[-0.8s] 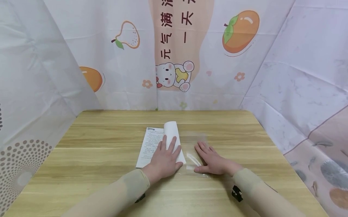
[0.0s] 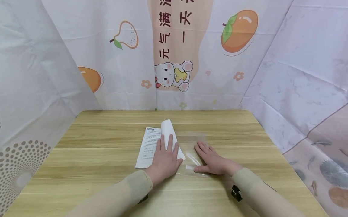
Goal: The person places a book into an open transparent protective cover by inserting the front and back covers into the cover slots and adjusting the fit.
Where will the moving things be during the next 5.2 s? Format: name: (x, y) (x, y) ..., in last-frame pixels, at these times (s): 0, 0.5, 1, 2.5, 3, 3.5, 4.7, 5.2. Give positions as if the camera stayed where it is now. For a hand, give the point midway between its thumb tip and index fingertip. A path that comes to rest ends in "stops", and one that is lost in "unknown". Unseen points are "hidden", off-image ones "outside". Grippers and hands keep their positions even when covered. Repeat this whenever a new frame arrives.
left hand: (183, 153) (185, 155) (186, 159) (187, 165) unknown

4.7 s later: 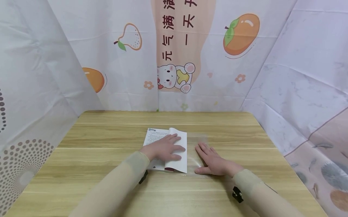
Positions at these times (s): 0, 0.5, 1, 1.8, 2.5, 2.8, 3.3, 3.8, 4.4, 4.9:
right hand: (199, 159) (198, 159) (198, 159) (196, 150) (196, 151) unknown

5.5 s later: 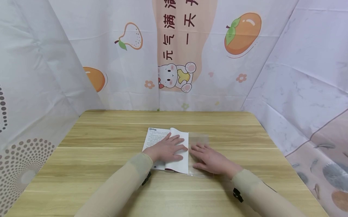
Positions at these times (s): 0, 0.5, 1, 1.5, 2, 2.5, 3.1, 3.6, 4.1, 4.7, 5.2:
right hand: (195, 159) (194, 163) (195, 160) (196, 151) (198, 151) (199, 150) (195, 152) (191, 159) (192, 161) stops

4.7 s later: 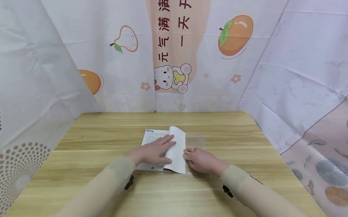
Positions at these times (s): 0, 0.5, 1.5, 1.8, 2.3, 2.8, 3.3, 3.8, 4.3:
left hand: (177, 152) (173, 162) (174, 161) (175, 161) (176, 161) (177, 161) (180, 161) stops

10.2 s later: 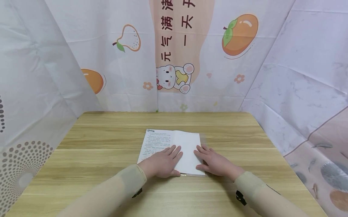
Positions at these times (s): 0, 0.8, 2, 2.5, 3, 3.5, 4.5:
transparent plastic book cover: hidden (203, 155) (203, 151) (203, 147) (203, 146) stops

